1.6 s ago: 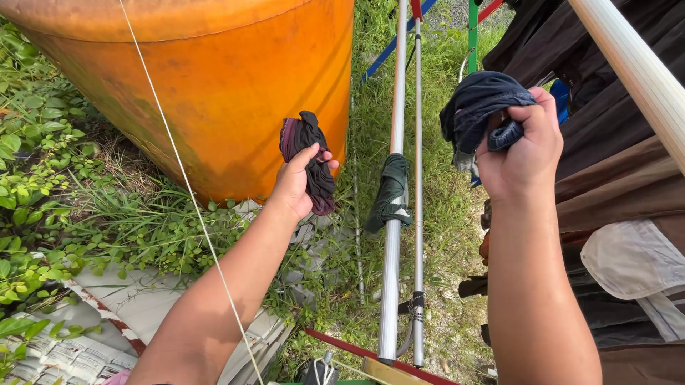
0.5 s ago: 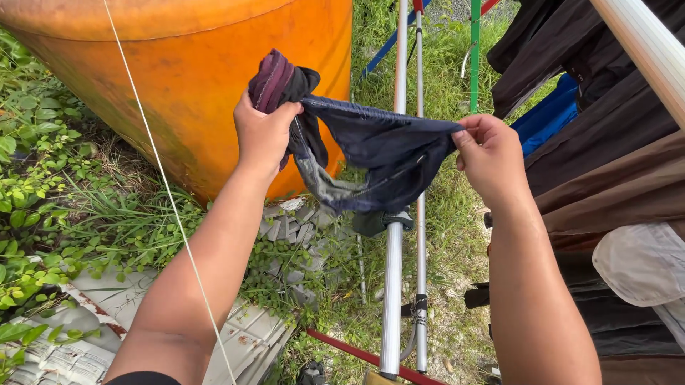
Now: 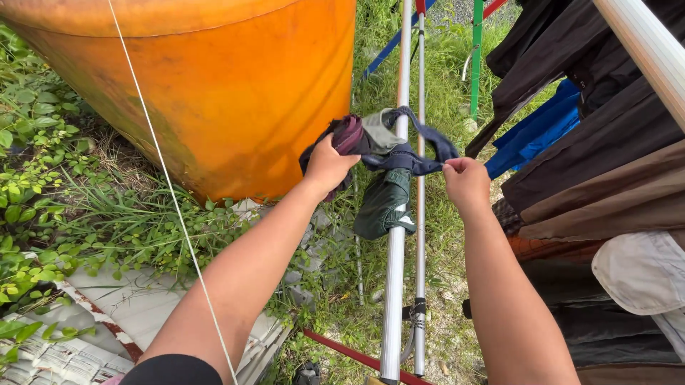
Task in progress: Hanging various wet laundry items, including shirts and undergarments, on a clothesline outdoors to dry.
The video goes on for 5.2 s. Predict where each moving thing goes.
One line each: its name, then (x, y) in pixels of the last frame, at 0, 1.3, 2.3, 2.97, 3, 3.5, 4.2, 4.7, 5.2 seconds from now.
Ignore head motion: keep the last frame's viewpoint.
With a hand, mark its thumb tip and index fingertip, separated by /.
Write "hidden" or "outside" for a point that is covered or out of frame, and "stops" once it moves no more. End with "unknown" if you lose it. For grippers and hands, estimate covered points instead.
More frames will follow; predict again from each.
black underwear: (315, 153) (463, 158) (392, 186) (395, 117) (392, 117) (430, 132) (522, 96) (427, 101) (346, 108)
maroon underwear: (346, 137) (313, 156) (272, 192) (337, 209) (331, 219) (334, 220) (319, 230) (324, 241) (301, 244)
left hand: (357, 154)/(343, 130) (300, 135)/(310, 137) (319, 143)/(323, 141) (354, 170)/(349, 158) (352, 172)/(347, 162) (340, 197)/(341, 194) (335, 193)/(334, 191) (331, 192)/(330, 183) (299, 217)/(297, 203)
right hand: (447, 162)/(449, 161) (531, 122)/(513, 128) (474, 158)/(468, 156) (433, 161)/(455, 141) (431, 154)/(452, 137) (469, 115)/(459, 110) (543, 81)/(526, 67) (518, 39)/(477, 38) (407, 46)/(388, 45)

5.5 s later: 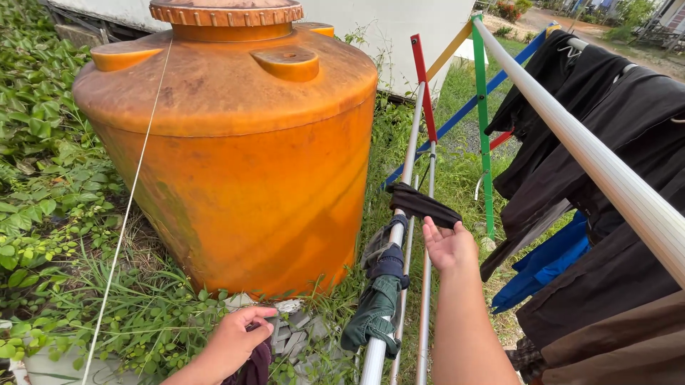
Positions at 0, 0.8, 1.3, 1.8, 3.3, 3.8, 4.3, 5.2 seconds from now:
black underwear: (420, 203) (391, 212) stops
maroon underwear: (255, 366) (262, 377) (331, 275) (331, 294) (333, 226) (332, 233) (311, 247) (255, 294)
left hand: (271, 328)/(276, 314) (288, 342)/(292, 322) (306, 248)/(316, 233) (291, 307)/(287, 281) (343, 196)/(347, 197) (347, 208)/(354, 207) (318, 233)/(324, 230) (250, 304)/(261, 292)
right hand: (457, 221)/(444, 214) (457, 257)/(454, 261) (349, 282)/(346, 276) (384, 260)/(373, 252) outside/(436, 371) unknown

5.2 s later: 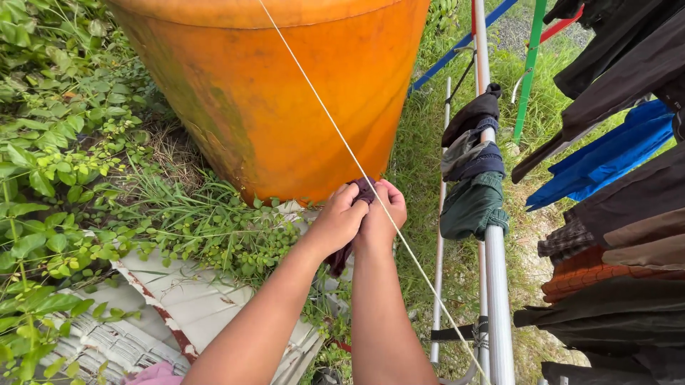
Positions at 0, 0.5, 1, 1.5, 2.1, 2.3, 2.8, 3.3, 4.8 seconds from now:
maroon underwear: (359, 196) (351, 200) (353, 228) (400, 248) (488, 189) (503, 134) (413, 201) (482, 50) (415, 92)
left hand: (363, 204)/(367, 194) (360, 210)/(345, 188) (352, 210)/(351, 197) (393, 205)/(397, 197) (490, 201)/(492, 164) (439, 138)/(448, 103) (352, 152)/(355, 156) (413, 26)/(418, 13) (385, 68)/(372, 62)
right hand: (382, 182)/(379, 179) (374, 181)/(376, 174) (351, 226)/(377, 200) unknown

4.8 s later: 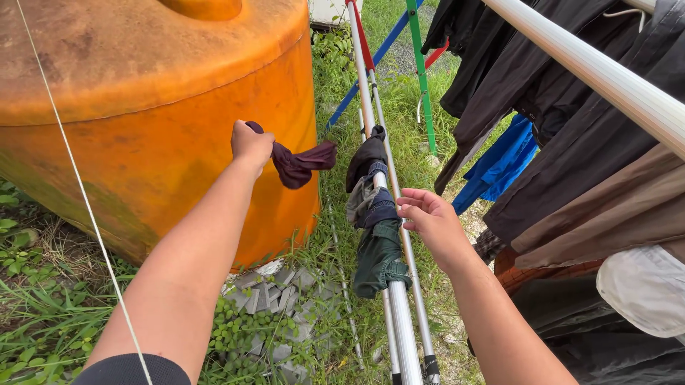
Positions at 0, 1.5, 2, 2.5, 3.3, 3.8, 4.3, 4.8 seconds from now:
maroon underwear: (296, 160) (372, 116) (387, 103) (366, 122) stops
left hand: (269, 136)/(255, 132) (371, 116)/(364, 105) (325, 88)/(318, 72) (333, 149)/(317, 135) (386, 152)/(370, 134) (380, 137)/(362, 116) (393, 160)/(379, 139) (381, 247)/(378, 230)
right hand: (404, 207)/(401, 193) (418, 264)/(413, 250) (412, 273)/(408, 256) (403, 269)/(398, 254) (390, 256)/(387, 239) (393, 249)/(391, 233) (391, 248)/(391, 232) (401, 256)/(398, 239)

